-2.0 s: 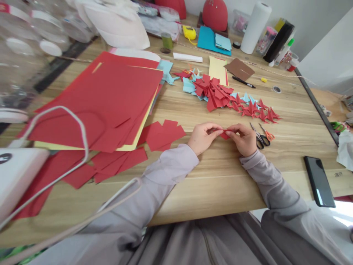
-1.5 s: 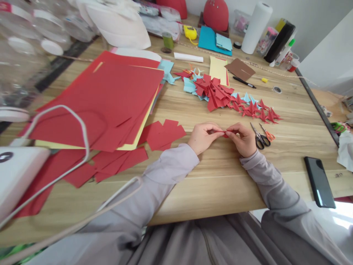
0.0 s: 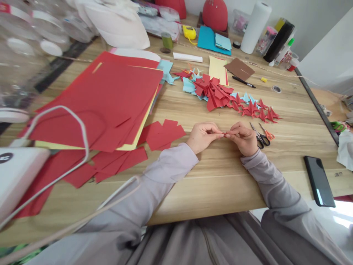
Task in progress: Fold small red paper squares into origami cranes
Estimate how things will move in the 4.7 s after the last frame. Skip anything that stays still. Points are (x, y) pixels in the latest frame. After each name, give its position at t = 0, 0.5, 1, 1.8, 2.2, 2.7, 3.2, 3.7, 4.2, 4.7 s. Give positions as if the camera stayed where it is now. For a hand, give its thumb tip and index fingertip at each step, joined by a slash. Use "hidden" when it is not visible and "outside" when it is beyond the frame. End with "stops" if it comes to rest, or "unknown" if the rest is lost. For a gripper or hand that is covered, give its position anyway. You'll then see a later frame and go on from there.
small folded red paper square: (225, 133) (228, 130) (227, 130) (223, 136) (224, 136) (224, 135) (224, 136) (225, 135) (222, 138) (223, 140)
left hand: (228, 136)/(221, 137) (226, 131)/(221, 131) (227, 133)/(223, 129) (223, 131)/(223, 129) (230, 134)/(226, 132) (228, 133)/(223, 132) (230, 135)/(224, 134) (227, 132)/(226, 132) (227, 131)/(223, 136) (226, 134)/(225, 138)
right hand: (225, 136)/(226, 135) (225, 135)/(228, 126) (228, 131)/(230, 130) (227, 134)/(227, 131) (227, 132)/(227, 127) (227, 132)/(225, 130) (227, 131)/(226, 134) (228, 130)/(227, 130) (225, 132)/(224, 134) (225, 133)/(225, 136)

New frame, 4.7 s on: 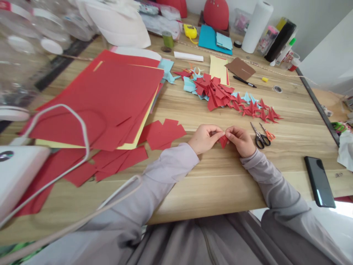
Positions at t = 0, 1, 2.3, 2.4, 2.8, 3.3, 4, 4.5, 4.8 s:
small folded red paper square: (223, 140) (224, 138) (228, 135) (228, 135) (226, 132) (223, 136) (222, 137) (223, 135) (223, 134)
left hand: (227, 133)/(225, 138) (230, 137)/(224, 139) (227, 133)/(225, 131) (228, 135)/(224, 128) (226, 132)/(222, 128) (225, 132)/(223, 129) (226, 132)/(221, 132) (227, 134)/(225, 130) (227, 133)/(223, 129)
right hand: (225, 133)/(226, 136) (227, 132)/(229, 136) (231, 129)/(232, 134) (231, 129)/(232, 134) (227, 131)/(226, 127) (226, 133)/(226, 130) (224, 133)/(227, 133) stops

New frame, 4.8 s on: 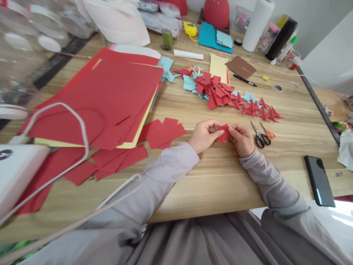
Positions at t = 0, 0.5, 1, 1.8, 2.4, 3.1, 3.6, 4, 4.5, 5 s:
left hand: (227, 132)/(223, 128) (225, 129)/(221, 128) (223, 130)/(223, 127) (227, 129)/(225, 132) (227, 128)/(224, 132) (228, 131)/(226, 133) (229, 134)/(227, 135) (226, 128)/(227, 129) (224, 129)/(224, 125) (224, 128)/(223, 125)

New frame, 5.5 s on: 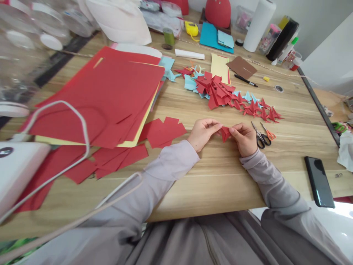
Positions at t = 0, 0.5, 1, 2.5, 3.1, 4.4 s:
left hand: (225, 125)/(223, 127) (225, 126)/(222, 128) (224, 128)/(223, 122) (229, 132)/(223, 137) (229, 134)/(227, 128) (226, 136)/(223, 134)

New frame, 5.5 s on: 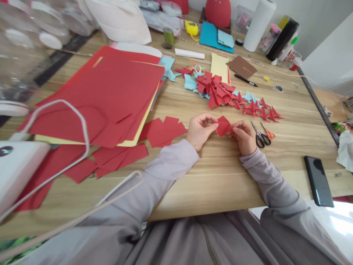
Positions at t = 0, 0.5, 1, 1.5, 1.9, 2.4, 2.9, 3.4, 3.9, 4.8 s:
small folded red paper square: (223, 126) (225, 131) (229, 132) (222, 126) (221, 124) (221, 124) (221, 123) stops
left hand: (220, 125)/(217, 122) (223, 127)/(221, 127) (226, 134)/(226, 132) (221, 126)/(220, 126) (220, 128)/(217, 123) (221, 124)/(217, 123) (222, 130)/(217, 122) (222, 129)/(217, 120) stops
right hand: (233, 127)/(234, 128) (228, 130)/(231, 121) (231, 128)/(228, 128) (227, 127)/(224, 123) (227, 127)/(224, 121) (226, 127)/(223, 121) (227, 124)/(225, 121) (226, 124)/(225, 121) (223, 129)/(224, 121) (222, 131)/(225, 122)

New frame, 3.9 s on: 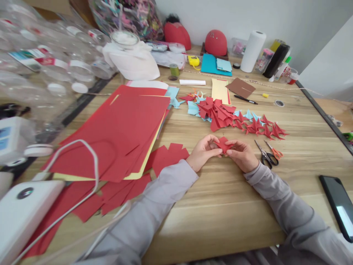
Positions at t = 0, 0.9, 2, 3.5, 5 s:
small folded red paper square: (223, 145) (223, 144) (224, 148) (225, 148) (223, 157)
left hand: (225, 150)/(218, 143) (226, 151)/(218, 144) (220, 148)/(222, 142) (220, 148)/(223, 146) (226, 149)/(227, 151)
right hand: (227, 153)/(227, 144) (226, 154)/(228, 145) (227, 148)/(227, 141) (228, 147)/(227, 145) (222, 152)/(222, 153)

